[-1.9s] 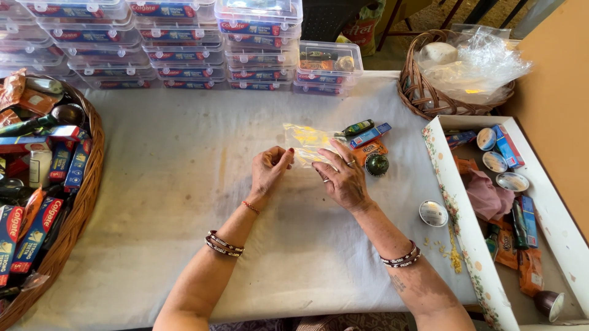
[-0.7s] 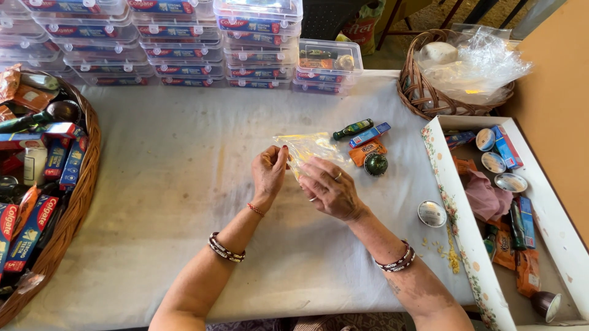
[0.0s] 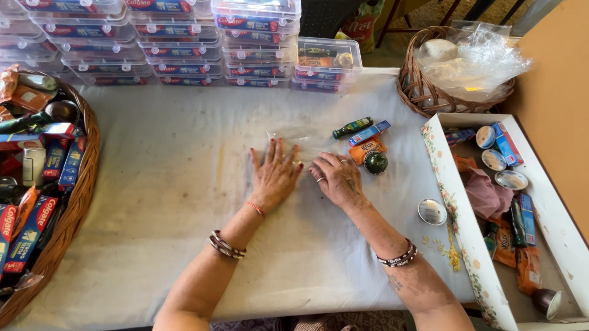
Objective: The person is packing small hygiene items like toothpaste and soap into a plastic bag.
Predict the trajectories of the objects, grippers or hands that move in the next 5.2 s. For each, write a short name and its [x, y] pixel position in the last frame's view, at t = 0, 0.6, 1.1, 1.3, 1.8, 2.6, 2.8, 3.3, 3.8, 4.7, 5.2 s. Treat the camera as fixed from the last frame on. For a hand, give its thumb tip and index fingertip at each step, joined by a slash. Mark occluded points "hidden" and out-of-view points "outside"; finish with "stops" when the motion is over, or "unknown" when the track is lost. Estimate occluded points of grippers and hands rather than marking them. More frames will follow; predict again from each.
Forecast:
small blue Colgate toothpaste box: [369, 132] [369, 132] [369, 132] [369, 132] [369, 137] [338, 150] [323, 158] [321, 151] stops
left hand: [301, 165]/[295, 144] [301, 164]/[304, 140] [300, 166]/[287, 142] [299, 166]/[292, 143] [312, 178]/[308, 163] [308, 166]/[300, 137] [306, 163]/[305, 147] [302, 160]/[300, 147] [305, 159]/[298, 143] [308, 165]/[298, 143] [301, 160]/[299, 149]
right hand: [312, 171]/[316, 161] [309, 181]/[307, 162] [313, 173]/[315, 157] [344, 150]/[348, 133] [352, 152]/[361, 141] [364, 149]/[371, 134] [345, 154]/[348, 141] [361, 143]/[350, 141] [348, 146]/[344, 140] [341, 151]/[339, 143] [340, 154]/[340, 139]

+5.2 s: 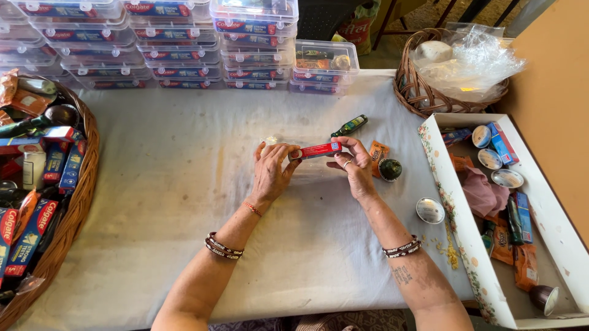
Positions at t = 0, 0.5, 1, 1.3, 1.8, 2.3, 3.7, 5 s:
clear plastic bag: [297, 156] [297, 156] [297, 156] [297, 156] [288, 150] [280, 148] [278, 144] [277, 145]
small blue Colgate toothpaste box: [315, 151] [314, 153] [312, 153] [314, 153] [335, 141] [332, 146] [334, 145] [325, 150]
left hand: [299, 160]/[297, 149] [301, 162]/[296, 147] [300, 161]/[298, 144] [300, 163]/[298, 144] [291, 165]/[292, 150] [292, 163]/[290, 159] [286, 152]/[285, 151] [284, 151]/[282, 149]
right hand: [338, 154]/[338, 139] [339, 152]/[337, 143] [339, 154]/[336, 140] [337, 153]/[334, 144] [359, 144]/[360, 137] [357, 145]/[356, 139] [359, 144]/[358, 139] [348, 148]/[347, 143]

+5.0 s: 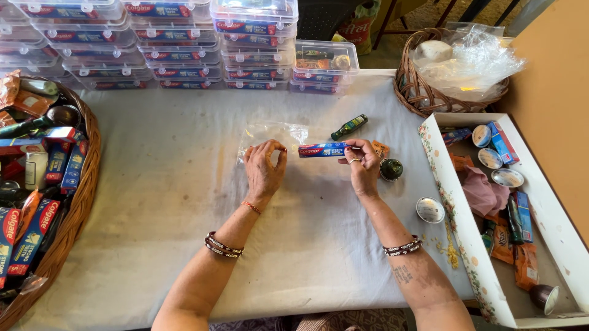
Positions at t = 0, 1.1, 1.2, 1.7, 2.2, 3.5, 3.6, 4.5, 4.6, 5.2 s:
small blue Colgate toothpaste box: [324, 150] [324, 152] [324, 153] [318, 157] [314, 154] [309, 155] [309, 156] [305, 161] stops
left hand: [284, 151]/[282, 150] [284, 152]/[282, 150] [284, 153]/[282, 150] [291, 160]/[290, 155] [289, 155]/[291, 150] [293, 161]/[288, 144] [292, 160]/[289, 144] [296, 160]/[299, 151] [295, 160]/[299, 152] [292, 163]/[296, 157]
right hand: [348, 148]/[347, 143] [350, 148]/[348, 146] [350, 148]/[348, 146] [341, 152]/[338, 148] [339, 154]/[337, 150] [330, 158]/[330, 152] [328, 160]/[329, 153] [320, 172]/[314, 153] [320, 170]/[315, 154] [318, 175]/[319, 143]

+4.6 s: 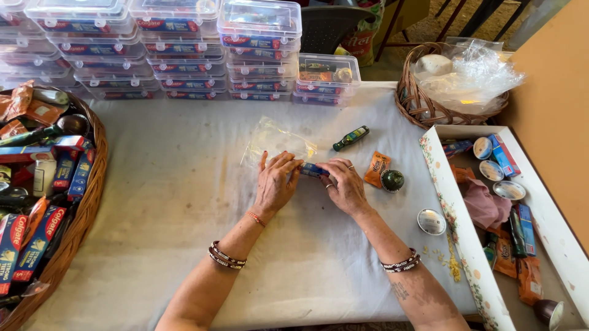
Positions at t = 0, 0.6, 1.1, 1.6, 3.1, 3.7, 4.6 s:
clear plastic bag: [282, 149] [285, 148] [297, 148] [299, 141] [295, 144] [296, 143] [304, 149]
small blue Colgate toothpaste box: [307, 169] [307, 171] [308, 162] [311, 160] [291, 166] [281, 161] [305, 172]
left hand: [297, 169]/[301, 161] [295, 172]/[298, 167] [285, 158]/[268, 136] [276, 154]/[261, 143] [281, 154]/[277, 143] [278, 152]/[278, 141] [283, 154]/[288, 148]
right hand: [322, 179]/[318, 164] [320, 185]/[321, 153] [323, 174]/[323, 161] [329, 165]/[336, 151] [319, 173]/[323, 158] [333, 160]/[335, 150] [331, 163]/[329, 161]

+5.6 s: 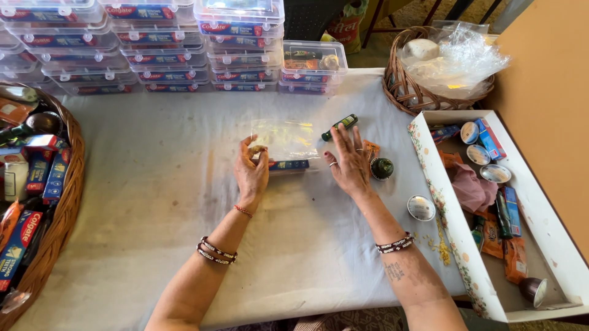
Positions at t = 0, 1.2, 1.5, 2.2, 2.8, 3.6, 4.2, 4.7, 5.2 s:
small dark green bottle: [340, 127] [353, 129] [353, 126] [350, 127] [345, 130] [344, 155] [320, 153] [315, 148] [312, 146]
left hand: [265, 151]/[256, 136] [285, 163]/[279, 141] [294, 167]/[290, 156] [295, 165]/[288, 159] [293, 166]/[288, 159] [290, 163]/[285, 156] [292, 165]/[288, 157] [279, 160]/[266, 140] [280, 162]/[268, 139]
right hand: [326, 151]/[337, 125] [326, 160]/[332, 136] [329, 158]/[343, 136] [342, 154]/[345, 134] [351, 148]/[355, 142] [370, 143]/[367, 145] [349, 146]/[345, 150] [336, 152]/[336, 144] [331, 152]/[341, 150]

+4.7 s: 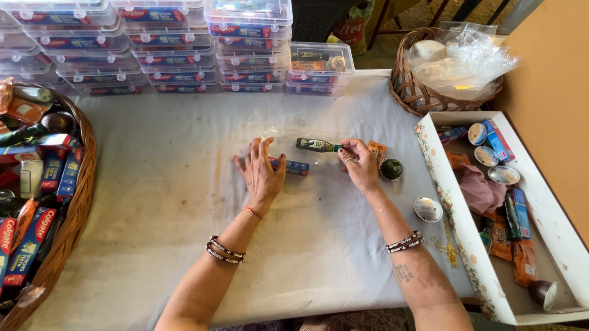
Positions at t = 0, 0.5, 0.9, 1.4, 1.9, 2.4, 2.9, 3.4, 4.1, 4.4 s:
clear plastic bag: [293, 151] [292, 152] [295, 152] [296, 152] [297, 152] [301, 155] [300, 161] stops
small blue Colgate toothpaste box: [288, 166] [289, 167] [289, 168] [290, 168] [291, 167] [295, 169] [304, 175] stops
small dark green bottle: [318, 145] [315, 143] [298, 139] [298, 140] [300, 139] [304, 142] [298, 149] [289, 149] stops
left hand: [283, 158]/[270, 138] [284, 160]/[272, 137] [284, 160]/[274, 139] [285, 162]/[276, 139] [285, 161]/[275, 139] [289, 164]/[280, 141] [273, 161]/[269, 142] [273, 162]/[271, 142] [272, 164]/[278, 155] [273, 162]/[275, 147]
right hand: [339, 150]/[339, 142] [335, 150]/[344, 148] [326, 165]/[322, 145] [332, 167]/[325, 138] [332, 159]/[331, 133] [333, 157]/[331, 137] [336, 159]/[328, 137] [330, 165]/[319, 137] [329, 166]/[319, 140] [361, 144]/[361, 134]

